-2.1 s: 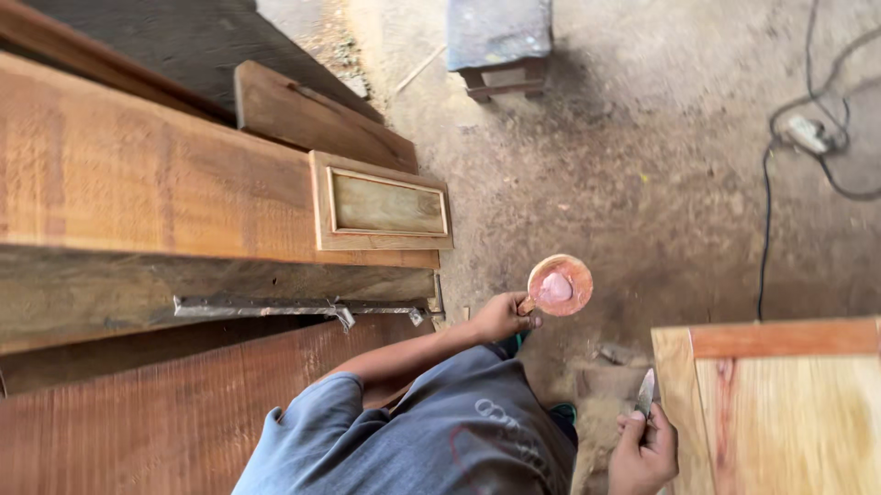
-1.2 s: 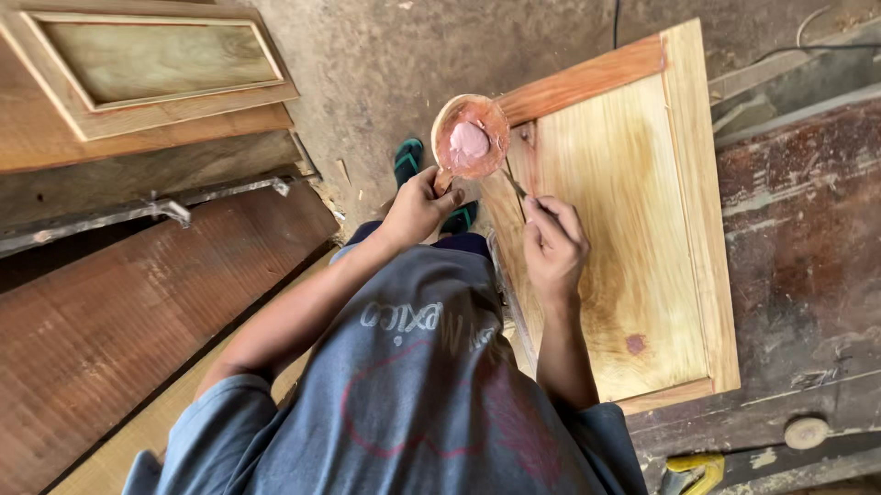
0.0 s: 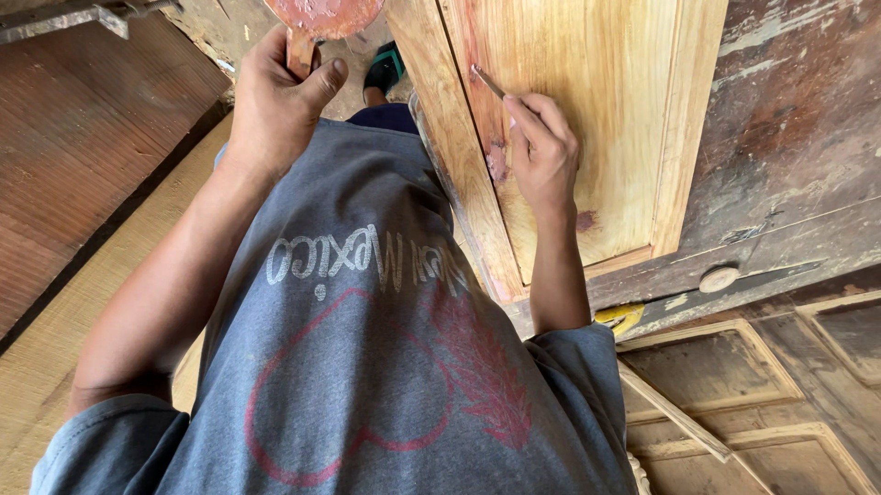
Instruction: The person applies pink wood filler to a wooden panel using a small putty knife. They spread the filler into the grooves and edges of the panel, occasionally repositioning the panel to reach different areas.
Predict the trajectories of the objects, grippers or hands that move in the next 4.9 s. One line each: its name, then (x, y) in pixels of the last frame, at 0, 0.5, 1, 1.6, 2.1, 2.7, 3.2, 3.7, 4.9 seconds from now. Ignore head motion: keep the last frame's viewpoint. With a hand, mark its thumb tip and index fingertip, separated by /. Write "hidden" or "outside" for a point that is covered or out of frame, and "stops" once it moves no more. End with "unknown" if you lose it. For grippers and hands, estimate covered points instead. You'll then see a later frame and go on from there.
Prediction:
round wooden paddle with pink filler: (319, 12) (314, 25) (308, 29) (296, 31) (278, 31) outside outside outside outside
small metal putty knife: (507, 98) (527, 118) (531, 106) (536, 104) (541, 92) (536, 67) outside outside outside
left hand: (343, 64)/(327, 55) (337, 72)/(321, 54) (330, 74)/(315, 56) (321, 72)/(303, 53) (310, 70)/(295, 52) (327, 68)/(319, 56) outside outside outside
right hand: (517, 118)/(510, 96) (518, 124)/(506, 97) (522, 112)/(508, 89) (529, 109)/(506, 90) (538, 85)/(521, 70) (542, 86)/(543, 68) (520, 3)/outside outside outside

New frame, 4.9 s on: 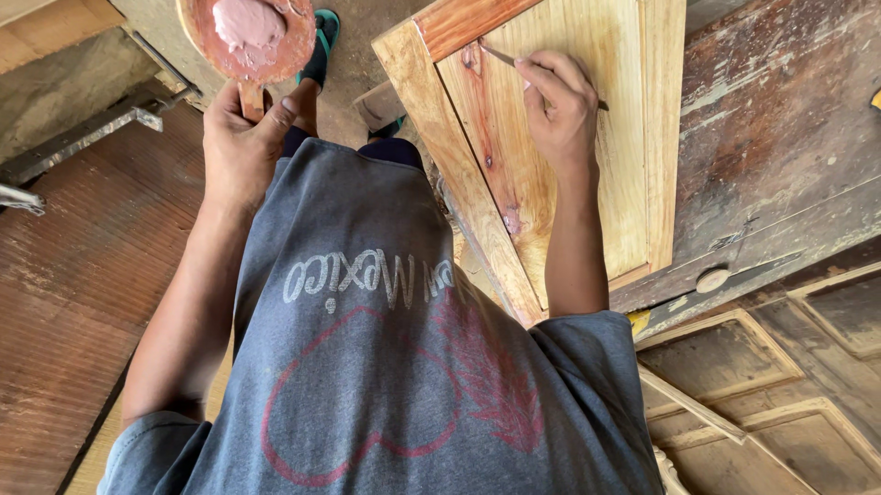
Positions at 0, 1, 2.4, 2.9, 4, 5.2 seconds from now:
round wooden paddle with pink filler: (249, 29) (268, 43) (256, 26) (245, 15) outside (266, 37)
small metal putty knife: (541, 76) (541, 68) (539, 73) (537, 72) (537, 89) (530, 112)
left hand: (294, 100)/(285, 86) (307, 103)/(295, 86) (295, 96)/(288, 76) (283, 80)/(274, 64) (282, 48)/(273, 38) (301, 123)/(283, 122)
right hand: (533, 80)/(521, 62) (529, 78)/(513, 55) (529, 83)/(511, 55) (527, 83)/(512, 56) (536, 99)/(521, 74) (541, 118)/(530, 102)

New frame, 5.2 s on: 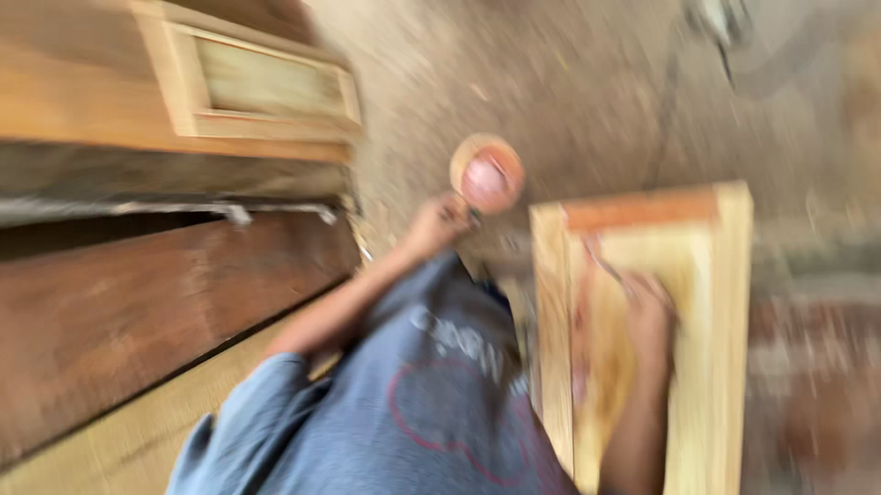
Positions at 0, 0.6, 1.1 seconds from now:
round wooden paddle with pink filler: (486, 175) (433, 191) (397, 111)
small metal putty knife: (622, 281) (641, 261) (586, 222)
left hand: (477, 222)/(466, 218) (443, 232)/(437, 225) (405, 154)/(400, 156)
right hand: (630, 287)/(624, 274) (614, 248)/(619, 239) (558, 219)/(575, 210)

